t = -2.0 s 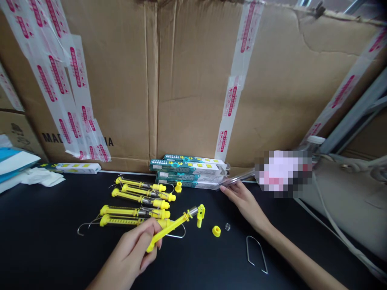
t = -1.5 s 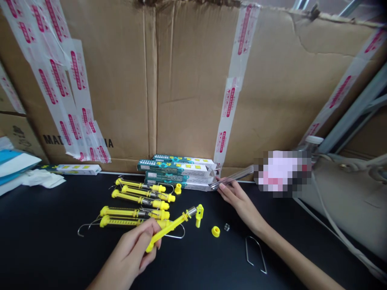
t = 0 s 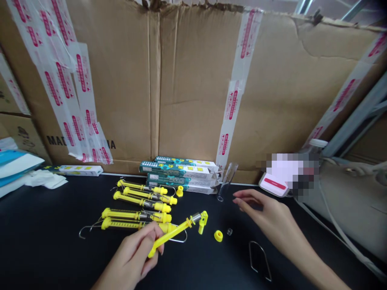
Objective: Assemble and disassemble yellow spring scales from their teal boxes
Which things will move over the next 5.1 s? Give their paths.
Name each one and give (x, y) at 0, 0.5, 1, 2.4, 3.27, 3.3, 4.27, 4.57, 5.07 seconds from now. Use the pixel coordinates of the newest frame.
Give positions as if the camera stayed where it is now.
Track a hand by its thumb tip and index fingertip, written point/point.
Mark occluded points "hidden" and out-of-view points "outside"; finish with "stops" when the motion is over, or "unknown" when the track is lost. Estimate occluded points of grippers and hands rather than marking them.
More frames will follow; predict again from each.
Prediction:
yellow rod with spring: (175, 232) (182, 240) (191, 230) (198, 268) (187, 276) (187, 278) outside outside outside
metal wire hook: hidden hidden hidden (175, 262) (179, 273) (179, 275) outside (172, 282) (183, 271)
yellow slotted end cap: (152, 251) (154, 253) (168, 236) (190, 265) (191, 280) (190, 283) hidden hidden hidden
yellow adjusting screw: (203, 222) (215, 244) (225, 235) hidden hidden hidden hidden hidden hidden
left hand: (161, 224)/(160, 251) (163, 228)/(161, 257) (174, 243)/(176, 226) outside (181, 258)/(179, 267) (182, 258)/(179, 265) (186, 268)/outside (177, 242)/(165, 268) (179, 245)/(165, 274)
right hand: (234, 197)/(234, 196) (202, 238)/(199, 232) (212, 224)/(213, 225) outside/(174, 246) (175, 289)/(182, 288) outside outside outside unknown

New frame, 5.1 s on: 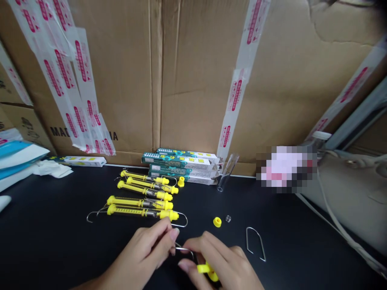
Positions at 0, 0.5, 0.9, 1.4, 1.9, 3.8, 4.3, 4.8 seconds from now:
yellow rod with spring: (208, 272) (220, 262) (238, 229) (218, 230) (237, 215) (197, 266) hidden hidden
metal wire hook: (184, 251) (195, 253) (216, 242) (220, 244) (224, 246) (224, 246) (224, 246) hidden
yellow round end cap: (217, 222) (217, 222) (217, 222) (202, 224) (202, 224) (202, 224) (202, 224) hidden
yellow slotted end cap: hidden (229, 270) (246, 236) (224, 236) (243, 221) (184, 258) (183, 261) hidden
left hand: (181, 229)/(168, 253) (184, 239)/(177, 255) (183, 240)/(175, 265) (184, 241)/(177, 271) (183, 241)/(177, 272) (193, 264)/(180, 265) (186, 252)/(177, 271) (184, 257)/(190, 246)

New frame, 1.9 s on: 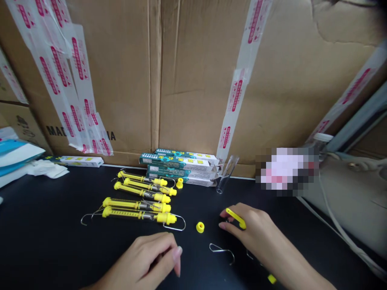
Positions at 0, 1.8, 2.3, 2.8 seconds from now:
yellow rod with spring: (237, 218) (195, 273) hidden hidden
yellow slotted end cap: (243, 225) (181, 264) (180, 267) hidden
left hand: (180, 246)/(174, 280) (191, 271)/(177, 272) (183, 258)/(173, 278) (182, 263)/(187, 252)

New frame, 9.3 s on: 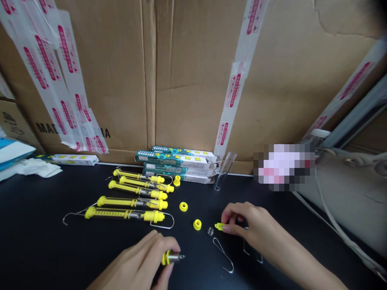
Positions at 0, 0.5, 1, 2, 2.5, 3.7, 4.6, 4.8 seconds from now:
yellow rod with spring: hidden hidden (167, 265) (166, 265) (167, 266) (188, 265) (196, 187) (200, 184)
metal wire hook: (223, 255) (223, 255) (222, 254) (220, 252) (221, 255) hidden (215, 267) (215, 267)
yellow round end cap: (197, 225) (197, 225) (188, 233) stops
right hand: (226, 226)/(222, 226) (208, 229)/(205, 217) (191, 237)/(180, 229) (222, 244)/(213, 229) (231, 252)/(224, 253) (203, 260)/(193, 253) (202, 207)/(196, 196) (202, 204)/(196, 192)

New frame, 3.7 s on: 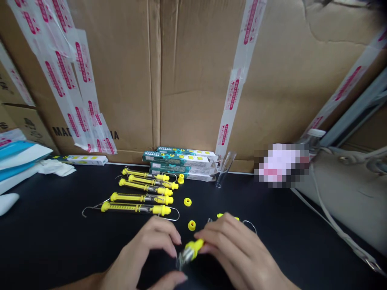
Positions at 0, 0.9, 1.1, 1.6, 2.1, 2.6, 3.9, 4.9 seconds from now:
yellow rod with spring: (193, 249) (199, 184) (202, 182) stops
yellow spring scale: (136, 208) (136, 208) (136, 208) (136, 208) (135, 208) (137, 211) (136, 220) (135, 210)
left hand: (175, 252)/(172, 249) (167, 250)/(185, 267) (163, 252)/(181, 268) (158, 246)/(174, 257) (153, 217)/(155, 205) (152, 216)/(155, 206) (151, 220)/(163, 218) (152, 220)/(158, 194)
right hand: (207, 242)/(198, 238) (205, 201)/(199, 192) (205, 199)/(199, 189) (206, 198)/(200, 190) (219, 177)/(226, 171) (222, 180)/(222, 178) (228, 193)/(230, 189) (177, 191)/(157, 176)

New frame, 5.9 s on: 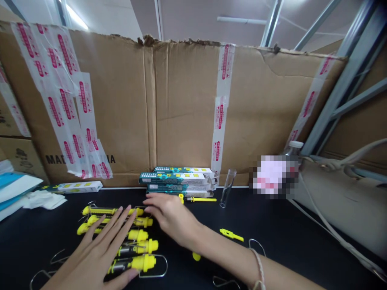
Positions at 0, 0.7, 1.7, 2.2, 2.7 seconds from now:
yellow rod with spring: (202, 200) (202, 200) (185, 202) (184, 198) (184, 198)
yellow spring scale: (115, 265) (113, 265) (115, 266) (110, 258) (110, 259)
yellow spring scale: (123, 249) (122, 249) (123, 250) (117, 242) (119, 242)
yellow knob cap: (181, 198) (161, 201) stops
left hand: (135, 264)/(137, 217) (136, 265)/(138, 217) (138, 263)/(139, 216) (132, 255)/(134, 213) (122, 256)/(139, 236)
right hand: (148, 208)/(144, 203) (160, 205)/(161, 199) (190, 207)/(192, 202) (200, 201)/(203, 199) (217, 200)/(220, 200)

